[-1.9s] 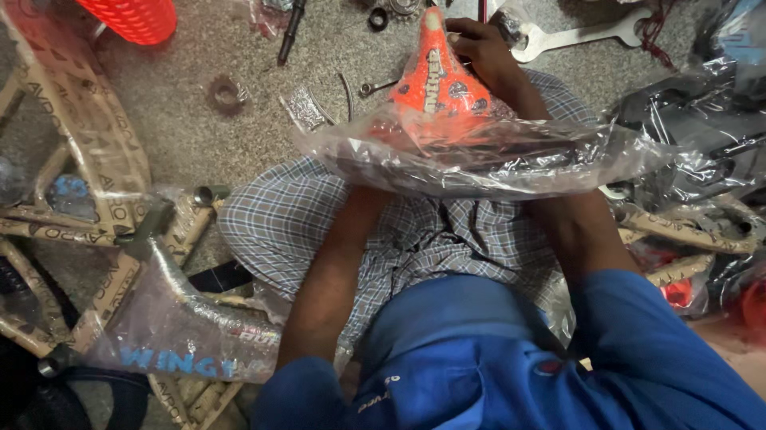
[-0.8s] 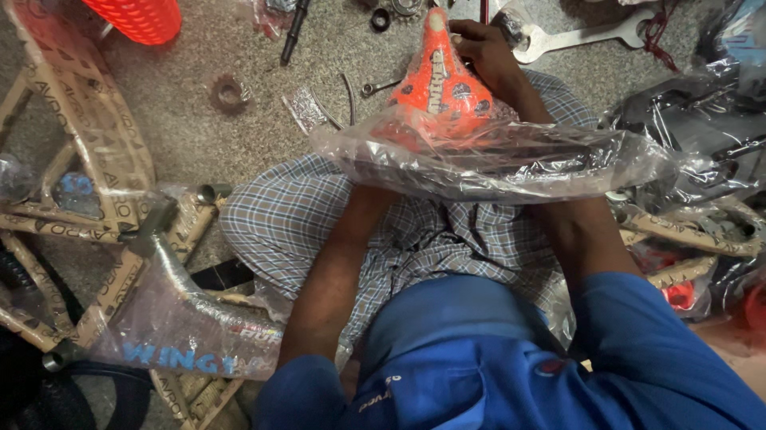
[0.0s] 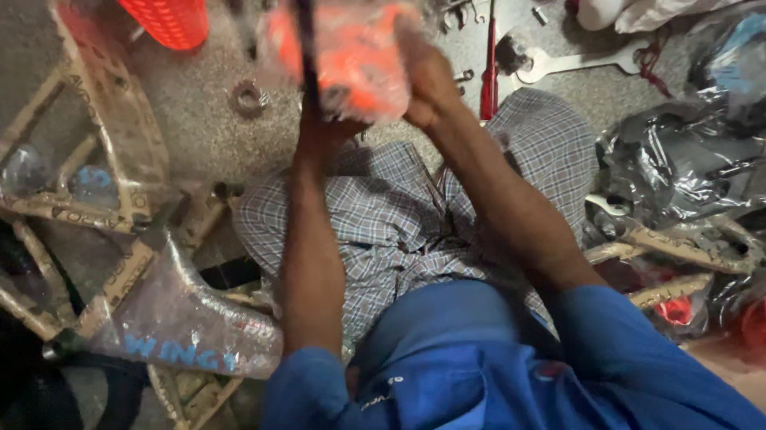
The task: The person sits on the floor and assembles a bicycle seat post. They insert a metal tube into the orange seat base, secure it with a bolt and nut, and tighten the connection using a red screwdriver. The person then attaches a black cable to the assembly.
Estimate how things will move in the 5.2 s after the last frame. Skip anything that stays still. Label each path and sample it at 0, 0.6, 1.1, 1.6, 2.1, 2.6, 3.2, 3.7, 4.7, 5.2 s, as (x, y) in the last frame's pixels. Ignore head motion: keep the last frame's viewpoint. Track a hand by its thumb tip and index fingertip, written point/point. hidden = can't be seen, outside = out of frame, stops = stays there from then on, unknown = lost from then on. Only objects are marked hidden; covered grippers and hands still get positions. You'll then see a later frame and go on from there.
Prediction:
orange bicycle seat with black tube backrest in plastic wrap: (345, 60) (232, 77) (265, 35) (330, 47) (321, 48) (346, 56) (323, 46) (338, 52) (345, 61) (348, 44)
silver ring spanner: (395, 97) (400, 97) (413, 92) (413, 80) (378, 121) (418, 84) (386, 118) (401, 98) (382, 124) (412, 93)
knife with black handle: hidden (400, 108) (403, 96) (385, 97) stops
left hand: (361, 121)/(319, 77) (284, 96)/(286, 84) (296, 68)/(300, 74) (354, 83)/(360, 101) (356, 77)/(356, 81) (364, 83)/(370, 82) (347, 79)/(352, 73) (362, 93)/(365, 97) (383, 90)/(380, 100) (373, 78)/(375, 85)
right hand: (401, 17)/(372, 20) (424, 92)/(422, 83) (423, 101)/(428, 91) (421, 78)/(427, 80) (379, 121)/(375, 133) (429, 86)/(445, 84) (395, 124)/(391, 146) (401, 103)/(404, 110) (388, 113)/(376, 128) (420, 88)/(435, 91)

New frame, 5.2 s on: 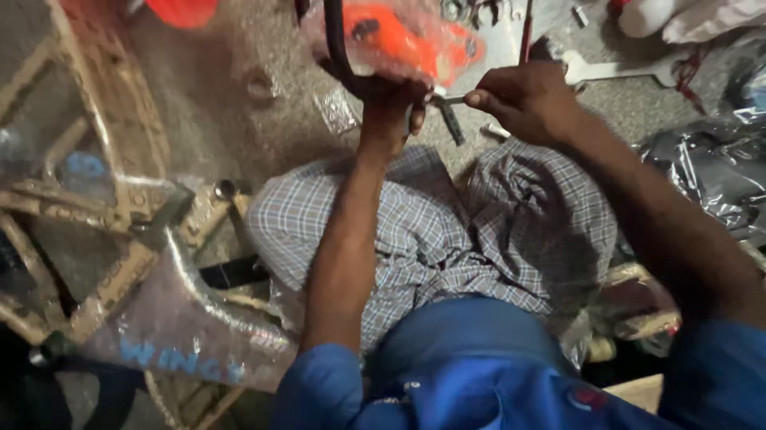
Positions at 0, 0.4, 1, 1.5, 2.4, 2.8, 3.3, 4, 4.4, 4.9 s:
orange bicycle seat with black tube backrest in plastic wrap: (397, 43) (402, 53) (397, 43) (390, 50) (383, 42) (399, 43) (404, 53) (384, 23) (388, 46) (375, 23)
silver ring spanner: (461, 100) (469, 85) (418, 127) (418, 129) (438, 109) (461, 113) (467, 101) (451, 100) (440, 115) (429, 124)
left hand: (421, 82)/(421, 89) (411, 92)/(420, 94) (423, 79)/(406, 85) (424, 99)/(425, 91) (415, 80)/(417, 87) (417, 79)/(423, 93) (423, 100)/(420, 101) (404, 68)/(412, 79) (422, 82)/(420, 96) (405, 66)/(409, 81)
right hand: (473, 98)/(485, 101) (473, 89)/(483, 80) (431, 130)/(414, 145) (433, 123)/(419, 147) (440, 116)/(436, 136) (472, 118)/(468, 141) (473, 101)/(482, 112) (463, 104)/(465, 128) (446, 111)/(439, 136) (453, 126)/(439, 158)

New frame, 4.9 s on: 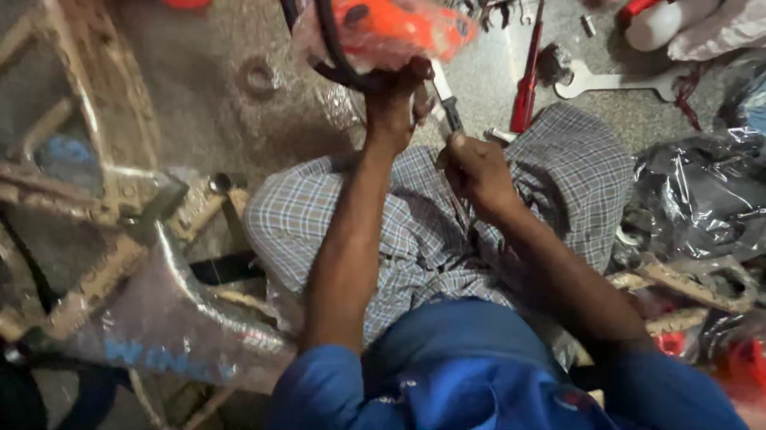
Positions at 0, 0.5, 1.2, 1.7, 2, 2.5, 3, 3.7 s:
orange bicycle seat with black tube backrest in plastic wrap: (395, 24) (414, 51) (399, 32) (409, 52) (370, 36) (363, 28) (383, 34) (393, 28)
silver ring spanner: (440, 129) (474, 93) (475, 114) (463, 106) (396, 176) (427, 172) stops
left hand: (422, 70)/(423, 85) (435, 93)/(435, 92) (422, 80)/(424, 91) (429, 93)/(432, 96) (403, 65)/(405, 71) (413, 58)/(411, 67) (426, 63)/(417, 68) (402, 63)/(419, 63)
right hand: (465, 134)/(448, 165) (489, 94)/(504, 96) (488, 119)/(484, 131) (469, 107)/(470, 119) (404, 170)/(388, 192) (487, 107)/(484, 106) outside (603, 48)/(615, 29)

